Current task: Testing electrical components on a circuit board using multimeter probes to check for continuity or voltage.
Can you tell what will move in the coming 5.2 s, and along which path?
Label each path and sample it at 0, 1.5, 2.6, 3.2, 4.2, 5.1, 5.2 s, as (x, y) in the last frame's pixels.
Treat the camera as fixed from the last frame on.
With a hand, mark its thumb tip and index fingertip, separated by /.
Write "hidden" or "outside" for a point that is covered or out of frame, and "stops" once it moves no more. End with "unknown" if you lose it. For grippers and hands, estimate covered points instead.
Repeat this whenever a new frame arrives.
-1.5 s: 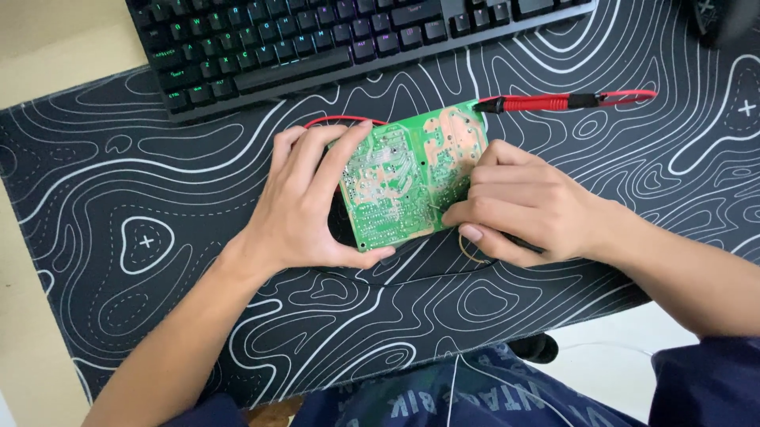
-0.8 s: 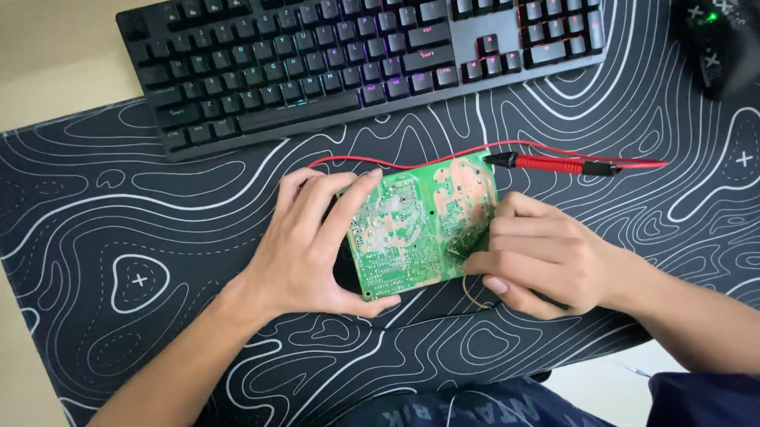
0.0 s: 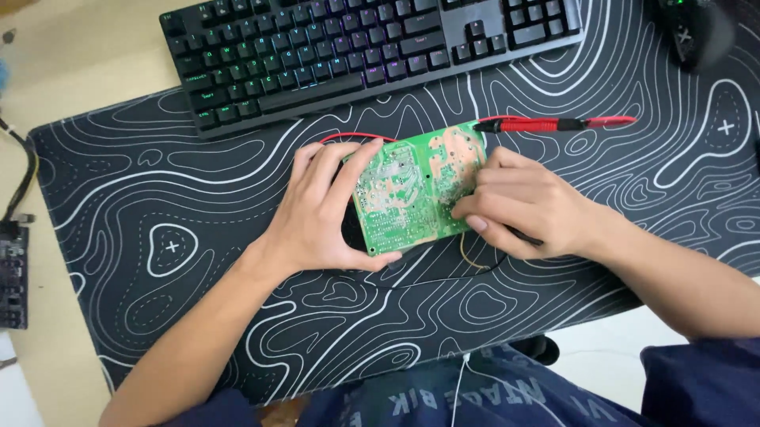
black multimeter probe: (513, 231) (493, 232) (489, 217) (499, 214) (506, 231) (503, 244) (499, 245)
right hand: (473, 220)/(457, 218) (457, 221)/(443, 217) (453, 213)/(443, 202) (463, 202)/(459, 198) (469, 213)/(466, 214) (462, 224)/(460, 222) (458, 226)/(452, 223)

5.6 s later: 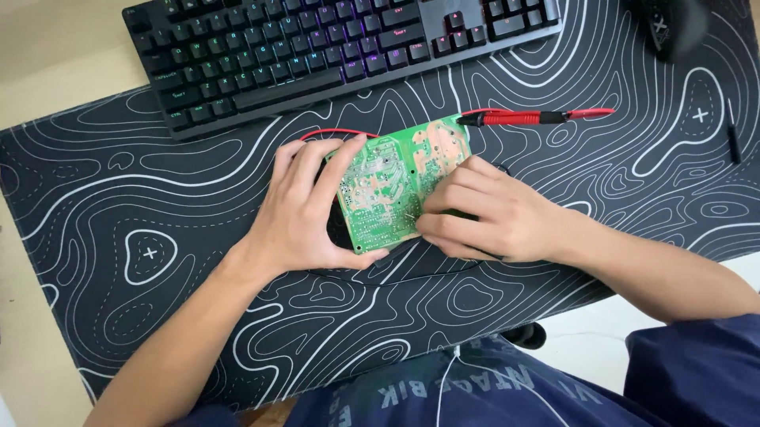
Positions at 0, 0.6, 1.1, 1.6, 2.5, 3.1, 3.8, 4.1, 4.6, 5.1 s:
black multimeter probe: (461, 218) (473, 230) (482, 219) (489, 214) (503, 216) (510, 220) (502, 233) (496, 238) (491, 241) (482, 244)
right hand: (426, 238)/(421, 225) (434, 225)/(430, 214) (443, 208)/(442, 205) (453, 205)/(450, 200) (460, 201)/(469, 202) (469, 200)/(491, 211) (460, 209)/(485, 222) (457, 219)/(467, 225) (450, 225)/(453, 225) (442, 235)/(441, 226)

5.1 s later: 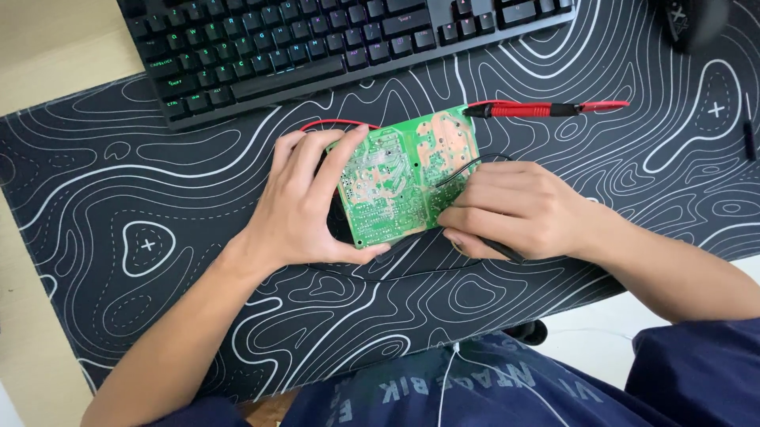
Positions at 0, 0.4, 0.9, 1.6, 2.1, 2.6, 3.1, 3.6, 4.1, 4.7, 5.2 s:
black multimeter probe: (487, 242) (468, 227) (450, 232) (416, 226) (408, 227) (410, 225) (413, 222) (416, 222) (422, 219) (480, 231) (487, 225)
right hand: (445, 232)/(444, 222) (428, 245)/(430, 234) (428, 250)/(409, 240) (422, 246)/(415, 235) (424, 242)/(419, 232) (426, 237)/(427, 233) (430, 235)/(426, 230) (430, 235)/(431, 232) (434, 228)/(445, 229) (447, 223)/(456, 221) (453, 218)/(466, 219)

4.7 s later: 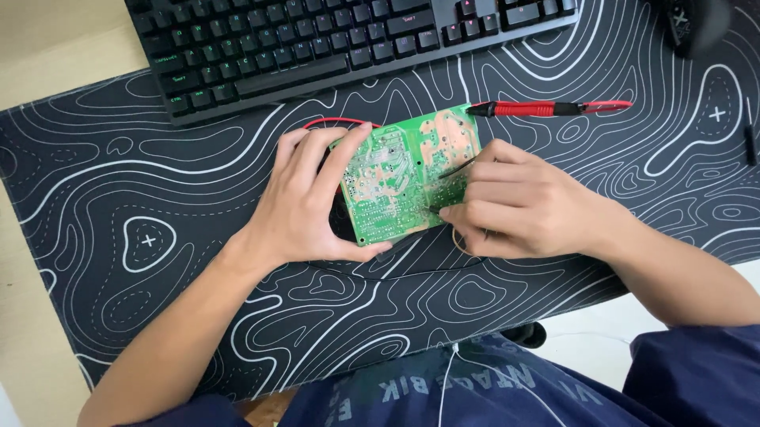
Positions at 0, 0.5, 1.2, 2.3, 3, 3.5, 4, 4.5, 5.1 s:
black multimeter probe: (482, 230) (490, 224) (501, 214) (523, 200) (418, 207) (458, 239) (475, 215) (415, 206) (408, 211)
right hand: (449, 221)/(458, 220) (455, 216)/(468, 217) (468, 203)/(485, 210) (488, 180)/(510, 195) (436, 230)/(425, 220) (427, 237)/(408, 226) (448, 222)/(433, 207) (440, 238)/(418, 218) (434, 239)/(412, 221)

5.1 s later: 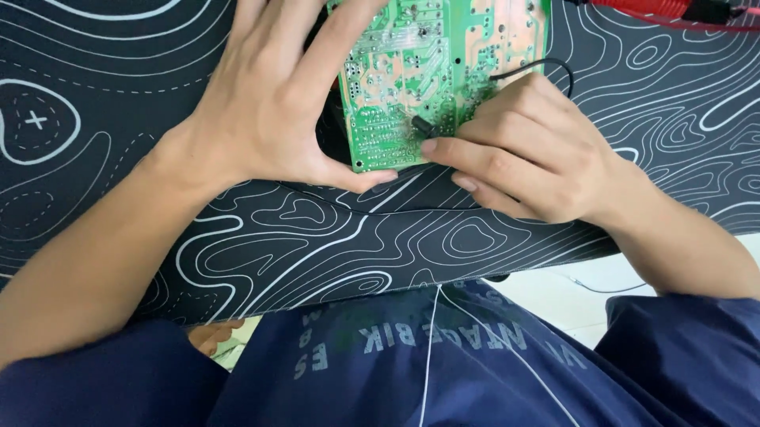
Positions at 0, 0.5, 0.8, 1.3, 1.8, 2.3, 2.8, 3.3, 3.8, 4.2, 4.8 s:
black multimeter probe: (430, 129) (596, 111) (666, 40) (664, 72) (636, 68) (646, 69) (643, 109) (602, 155) (599, 136) (606, 134) (651, 93)
small metal probe tip: (407, 114) (499, 81) (511, 75) (532, 64) (533, 28) (521, 47) (546, 125) (549, 108) (553, 85) (557, 57) (557, 46)
right hand: (460, 174)/(432, 143) (569, 136)/(531, 115) (609, 117)/(569, 98) (711, 72)/(667, 48) (640, 83)/(590, 102) (659, 74)/(603, 100) (660, 104)/(587, 148) (614, 156)/(528, 170) (600, 137)/(532, 154) (608, 154)/(540, 133) (589, 101)/(595, 64)

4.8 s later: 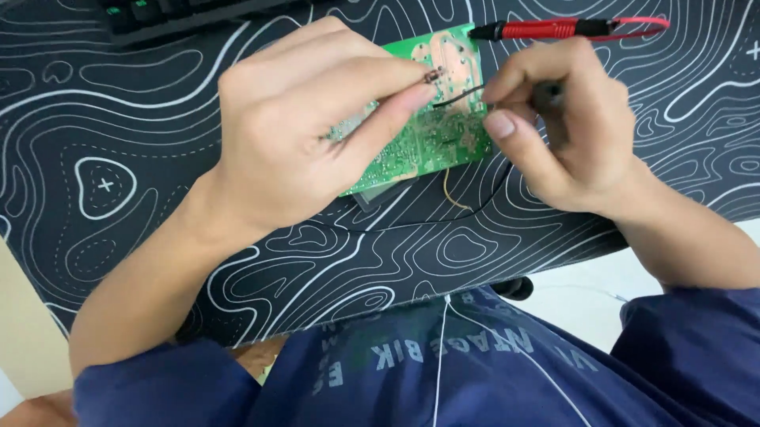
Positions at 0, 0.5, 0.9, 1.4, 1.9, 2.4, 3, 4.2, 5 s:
black multimeter probe: (549, 97) (560, 146) (552, 159) (528, 94) (536, 86) (538, 101) (522, 103) (496, 114) (496, 127)
small metal probe tip: (432, 76) (458, 125) (467, 139) (484, 151) (472, 132) (468, 126) (455, 132) (460, 137) (463, 141)
left hand: (433, 84)/(421, 81) (455, 109)/(430, 123) (457, 135)/(440, 149) (466, 149)/(466, 179) (463, 132)/(431, 156) (459, 135)/(448, 138) (441, 127)/(428, 139) (455, 144)/(451, 134) (453, 146)/(450, 143)
right hand: (502, 111)/(502, 82) (466, 117)/(469, 116) (482, 136)/(477, 153) (502, 139)/(492, 139) (482, 122)/(475, 104) (475, 123)/(476, 120) (459, 133)/(461, 123) (461, 137)/(465, 135) (466, 141)/(470, 140)

